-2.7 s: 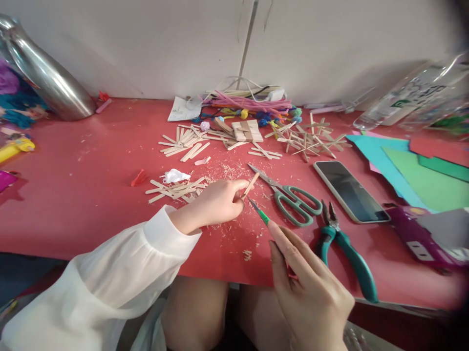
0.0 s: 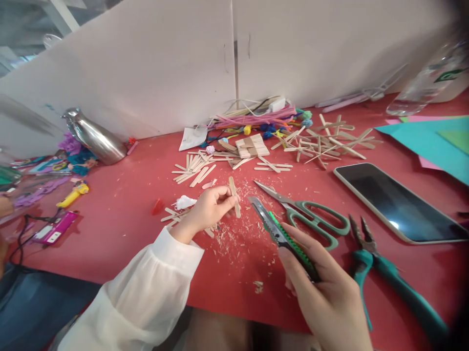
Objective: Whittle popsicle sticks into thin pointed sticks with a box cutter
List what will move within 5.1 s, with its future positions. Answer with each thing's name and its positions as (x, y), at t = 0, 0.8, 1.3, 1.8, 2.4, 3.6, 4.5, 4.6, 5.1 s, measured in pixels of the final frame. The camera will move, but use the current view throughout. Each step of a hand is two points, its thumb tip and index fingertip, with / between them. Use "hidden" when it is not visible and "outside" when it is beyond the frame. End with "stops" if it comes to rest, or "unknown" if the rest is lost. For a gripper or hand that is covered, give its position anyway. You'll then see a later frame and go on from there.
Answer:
green and black box cutter: (286, 242) (278, 248) (277, 248) (276, 247) (278, 248) (268, 204) (267, 206) (266, 208) (270, 209)
wooden popsicle stick: (234, 197) (238, 195) (242, 194) (238, 193) (240, 193) (232, 175) (233, 178) (233, 180) (237, 182)
left hand: (239, 198)/(236, 209) (236, 207)/(235, 210) (236, 205)/(242, 204) (235, 205)/(241, 206) (236, 204)/(242, 194) (234, 185)/(237, 178) (237, 189)/(238, 191) (236, 191)/(237, 194) (236, 193)/(240, 183)
right hand: (283, 250)/(282, 227) (275, 255)/(268, 232) (270, 253)/(269, 232) (273, 253)/(267, 233) (273, 255)/(272, 233) (273, 208)/(252, 186) (271, 209)/(247, 184) (271, 211)/(245, 186) (272, 212)/(248, 183)

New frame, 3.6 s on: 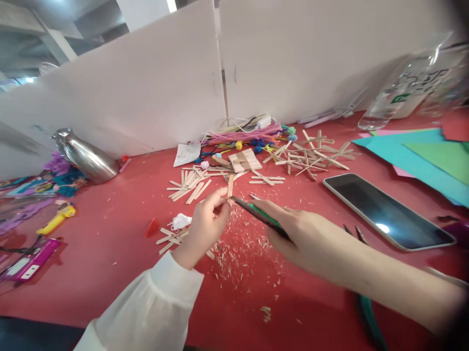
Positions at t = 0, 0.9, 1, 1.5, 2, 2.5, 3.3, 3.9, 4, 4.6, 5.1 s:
green and black box cutter: (268, 220) (268, 222) (266, 224) (270, 225) (273, 228) (270, 228) (274, 231) (274, 234) (272, 236) (271, 229) (273, 230)
wooden popsicle stick: (230, 191) (231, 194) (231, 196) (235, 198) (237, 202) (238, 201) (239, 206) stops
left hand: (232, 202)/(235, 194) (236, 206)/(236, 207) (235, 207)/(236, 211) (235, 209)/(238, 199) (237, 215)/(241, 208) (239, 213)/(241, 206) (239, 218)/(245, 211) (237, 218)/(244, 208) (236, 217)/(243, 210) (239, 216)/(243, 211) (239, 220)/(244, 222)
right hand: (274, 224)/(250, 202) (271, 225)/(245, 200) (272, 228)/(244, 203) (272, 228)/(246, 199) (294, 245)/(251, 215) (274, 231)/(247, 203) (278, 235)/(248, 214) (278, 233)/(250, 213) (289, 237)/(251, 212) (273, 231)/(247, 209) (294, 245)/(251, 218)

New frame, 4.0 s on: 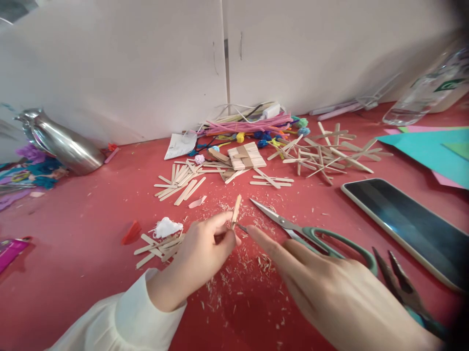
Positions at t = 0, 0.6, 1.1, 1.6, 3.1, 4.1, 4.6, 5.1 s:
green and black box cutter: (277, 261) (277, 255) (279, 253) (276, 260) (284, 259) (287, 259) (284, 256) (282, 260)
left hand: (231, 230)/(241, 220) (234, 229)/(240, 220) (234, 234)/(241, 235) (229, 240)/(242, 234) (232, 232)/(240, 223) (233, 231)/(242, 220) (231, 227)/(233, 215) (236, 228)/(239, 230)
right hand: (299, 263)/(251, 226) (279, 256)/(246, 223) (306, 276)/(250, 235) (306, 288)/(246, 244) (274, 258)/(249, 225) (272, 262)/(248, 228) (285, 253)/(251, 220) (285, 260)/(248, 226)

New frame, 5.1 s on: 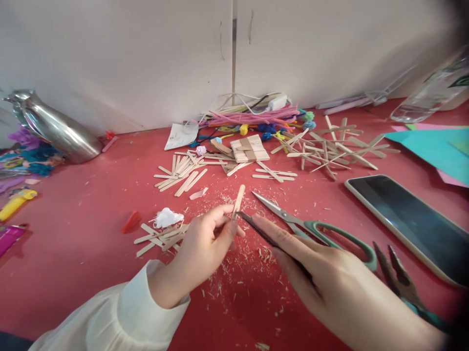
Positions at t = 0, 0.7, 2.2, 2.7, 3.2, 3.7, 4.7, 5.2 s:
wooden popsicle stick: (237, 205) (237, 202) (239, 204) (241, 207) (239, 202) (242, 205) (241, 205) (241, 214)
left hand: (239, 220)/(241, 221) (235, 220)/(238, 213) (237, 222)/(241, 211) (234, 224)/(242, 218) (237, 219)/(239, 209) (237, 224)/(242, 212) (234, 223)/(240, 211) (232, 230)/(241, 228)
right hand: (287, 251)/(251, 218) (277, 255)/(252, 215) (282, 253)/(251, 215) (311, 270)/(255, 227) (270, 248)/(255, 213) (287, 254)/(254, 219) (277, 248)/(251, 216) (309, 277)/(251, 233)

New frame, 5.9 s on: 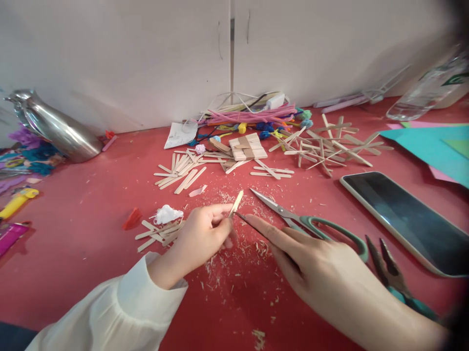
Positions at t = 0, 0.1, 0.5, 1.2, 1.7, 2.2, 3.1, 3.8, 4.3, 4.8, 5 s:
green and black box cutter: (280, 250) (282, 239) (279, 238) (289, 249) (281, 241) (280, 244) hidden (279, 242) (283, 244) (279, 244) (281, 247)
wooden popsicle stick: (235, 207) (233, 205) (234, 202) (242, 199) (233, 197) (231, 197) (237, 201) (232, 198) (235, 198) stops
left hand: (232, 221)/(240, 207) (232, 217)/(235, 203) (230, 216)/(234, 204) (233, 215)/(239, 201) (236, 213)/(237, 211) (237, 215)/(237, 205) (235, 219)/(243, 201) (236, 217)/(240, 201) (236, 215)/(240, 198) (236, 215)/(240, 198) (236, 216)/(240, 195)
right hand: (280, 246)/(249, 217) (277, 238)/(248, 207) (275, 240)/(250, 205) (269, 239)/(252, 209) (277, 243)/(247, 206) (276, 245)/(247, 207) unknown

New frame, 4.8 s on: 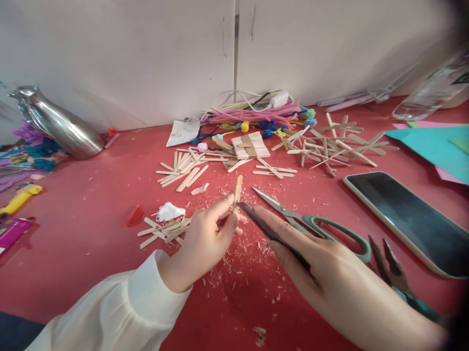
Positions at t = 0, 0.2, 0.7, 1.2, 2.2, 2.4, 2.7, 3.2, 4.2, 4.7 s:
wooden popsicle stick: (237, 195) (239, 196) (244, 192) (229, 192) (240, 199) (244, 198) (246, 198) (227, 190) (238, 195) (237, 192)
left hand: (239, 213)/(243, 197) (239, 214)/(242, 193) (237, 210)/(242, 190) (236, 207)/(233, 193) (236, 218)/(242, 202) (241, 218)/(244, 200) (237, 218)/(246, 191) (225, 206)/(228, 187) (239, 214)/(239, 202) (241, 210)/(238, 200)
right hand: (282, 242)/(252, 206) (275, 244)/(250, 208) (270, 237)/(255, 203) (277, 245)/(250, 207) (286, 251)/(252, 214) (277, 243)/(249, 208) (279, 243)/(251, 210) (284, 236)/(255, 204) (269, 245)/(256, 207) (277, 246)/(255, 203)

